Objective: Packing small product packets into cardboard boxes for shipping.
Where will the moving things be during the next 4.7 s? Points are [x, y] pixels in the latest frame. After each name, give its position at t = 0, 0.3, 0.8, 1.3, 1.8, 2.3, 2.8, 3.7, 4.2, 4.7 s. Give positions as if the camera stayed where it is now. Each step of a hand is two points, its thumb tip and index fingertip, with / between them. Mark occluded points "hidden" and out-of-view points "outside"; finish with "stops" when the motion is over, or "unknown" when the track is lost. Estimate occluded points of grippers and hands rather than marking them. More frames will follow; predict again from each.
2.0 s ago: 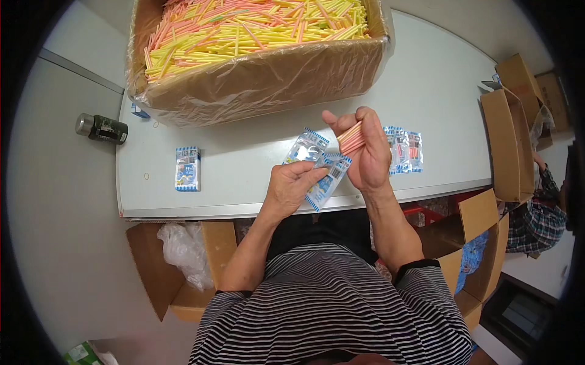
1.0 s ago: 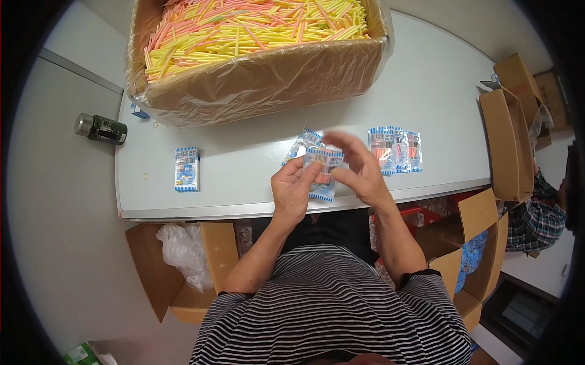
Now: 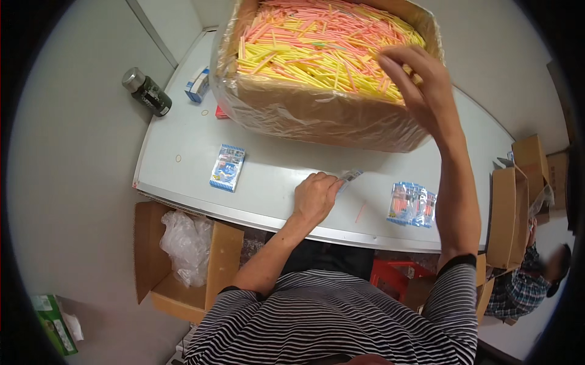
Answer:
blue and clear plastic packet: [347, 178] [338, 180] [324, 177] [274, 143] [373, 179] [327, 170] [353, 204] [356, 213] [358, 210] [354, 206]
bunch of pink candy straws: hidden hidden [263, 21] [380, 18] [355, 214] [378, 170] [399, 180] [386, 180] [378, 189] hidden
left hand: [339, 184]/[336, 183] [333, 184]/[330, 181] [320, 182]/[318, 177] [278, 143]/[281, 131] [371, 179]/[374, 179] [329, 166]/[330, 163] [350, 202]/[352, 201] [354, 211]/[354, 211] [357, 208]/[357, 202] [353, 198]/[353, 193]
right hand: [387, 63]/[387, 57] [283, 26]/[288, 19] [273, 22]/[265, 12] [383, 25]/[378, 54] [351, 192]/[344, 205] [373, 168]/[370, 167] [416, 169]/[408, 165] [405, 167]/[392, 166] [387, 177]/[373, 176] [377, 195]/[371, 176]

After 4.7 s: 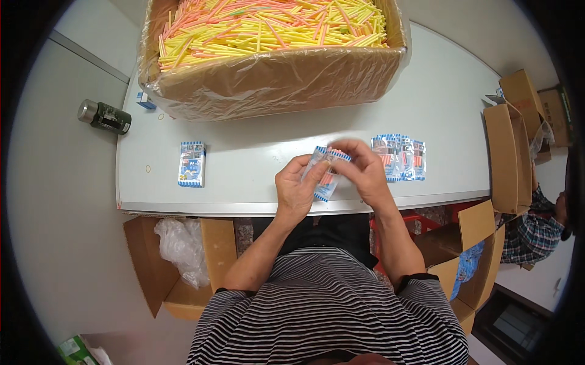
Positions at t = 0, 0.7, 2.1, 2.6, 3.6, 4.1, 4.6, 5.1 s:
blue and clear plastic packet: [324, 173] [383, 158] [375, 158] stops
blue and clear plastic packet: hidden hidden [255, 153] [245, 151] [250, 161] [253, 165] [254, 166] [242, 164]
bunch of pink and yellow candy straws: hidden hidden hidden hidden hidden hidden [190, 12] outside
left hand: [323, 164]/[324, 159] [240, 153]/[230, 149] [244, 158]/[241, 158] [236, 160]/[238, 155] unknown
right hand: [347, 155]/[338, 136] [395, 145]/[406, 130] [307, 170]/[309, 164] [287, 22]/[288, 15] [191, 19]/[176, 24] [201, 3]/outside [191, 10]/[200, 9] outside

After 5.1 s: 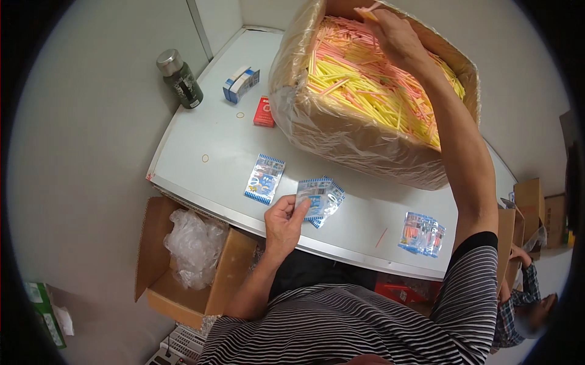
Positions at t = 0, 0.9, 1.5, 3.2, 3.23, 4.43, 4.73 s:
blue and clear plastic packet: [313, 199] [358, 137] [330, 175] [363, 235] [363, 235] [412, 230] [413, 232]
bunch of pink and yellow candy straws: [367, 14] [408, 174] [378, 192] [399, 217] [398, 217] hidden hidden
left hand: [307, 202]/[308, 200] [353, 141]/[357, 128] [333, 175]/[335, 172] [370, 233]/[368, 231] [370, 234]/[369, 231] [324, 202]/[310, 189] [321, 200]/[308, 190]
right hand: [368, 22]/[362, 10] [405, 185]/[391, 196] [373, 192]/[370, 188] [399, 214]/[387, 217] [397, 214]/[385, 217] [424, 222]/[433, 218] [462, 186]/[465, 184]

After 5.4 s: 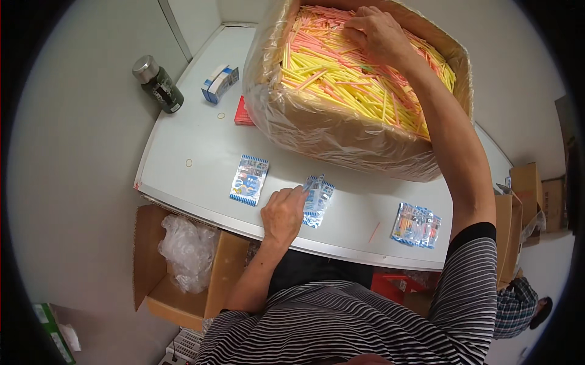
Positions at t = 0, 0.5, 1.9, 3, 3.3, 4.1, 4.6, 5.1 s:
blue and clear plastic packet: [314, 194] [313, 192] [293, 182] [343, 204] [350, 214] [354, 227] [362, 236] [358, 232]
bunch of pink candy straws: hidden hidden [446, 132] [378, 191] [396, 197] [396, 203] [388, 210] [374, 206]
left hand: [305, 194]/[300, 190] [304, 194]/[301, 191] [286, 182]/[297, 180] [333, 195]/[333, 190] [339, 209]/[339, 210] [348, 218]/[345, 224] [354, 228]/[352, 231] [356, 222]/[356, 216]
right hand: [350, 30]/[351, 23] [365, 16]/[367, 18] [448, 131]/[432, 156] [375, 191]/[370, 192] [404, 190]/[395, 188] [405, 196]/[396, 192] [398, 203]/[389, 200] [376, 209]/[358, 205]

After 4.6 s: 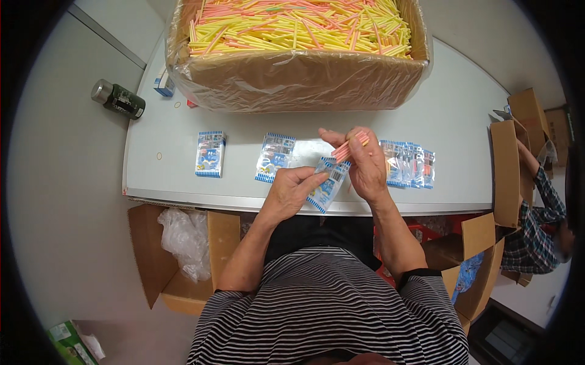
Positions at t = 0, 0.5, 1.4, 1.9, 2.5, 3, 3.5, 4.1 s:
blue and clear plastic packet: [327, 183] [324, 180] [319, 171] [323, 173] [353, 167] [392, 163] [398, 164] [398, 164]
blue and clear plastic packet: [275, 157] [275, 157] [275, 157] [275, 157] [275, 157] [279, 160] [267, 151] [247, 137]
bunch of pink candy straws: [349, 148] [335, 148] [332, 151] hidden hidden hidden hidden hidden
left hand: [323, 178]/[324, 182] [323, 170]/[325, 165] [312, 161]/[317, 159] [319, 163]/[324, 161] [313, 163]/[308, 162] [277, 159]/[265, 157] [266, 156]/[263, 151] [263, 156]/[260, 149]
right hand: [359, 138]/[348, 137] [335, 150]/[319, 151] [381, 118]/[352, 113] [339, 137]/[320, 135] [357, 167]/[354, 159] [406, 149]/[420, 140] outside outside

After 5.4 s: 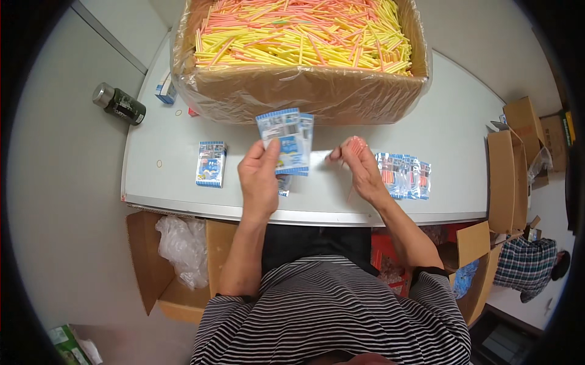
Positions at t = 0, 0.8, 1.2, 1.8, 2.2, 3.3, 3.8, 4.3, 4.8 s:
blue and clear plastic packet: [282, 141] [299, 168] [274, 161] [326, 187] [331, 193] [325, 189] [321, 186] [385, 174] [374, 173]
blue and clear plastic packet: [303, 144] [303, 167] [290, 167] stops
bunch of pink candy straws: [356, 146] [365, 147] [361, 150] [364, 151] [355, 161] [336, 170] hidden hidden hidden
left hand: [275, 142]/[285, 142] [292, 168]/[290, 173] [270, 163]/[270, 158] [320, 186]/[320, 189] [326, 189]/[327, 194] [324, 184]/[326, 175] [316, 173]/[322, 172] [285, 171]/[269, 162] [283, 171]/[270, 162]
right hand: [340, 152]/[335, 156] [369, 138]/[360, 136] [366, 139]/[356, 138] [378, 138]/[366, 134] [368, 149]/[356, 146] [344, 155]/[321, 155] [343, 175]/[339, 157] [391, 167]/[401, 158] [397, 40]/[396, 30]

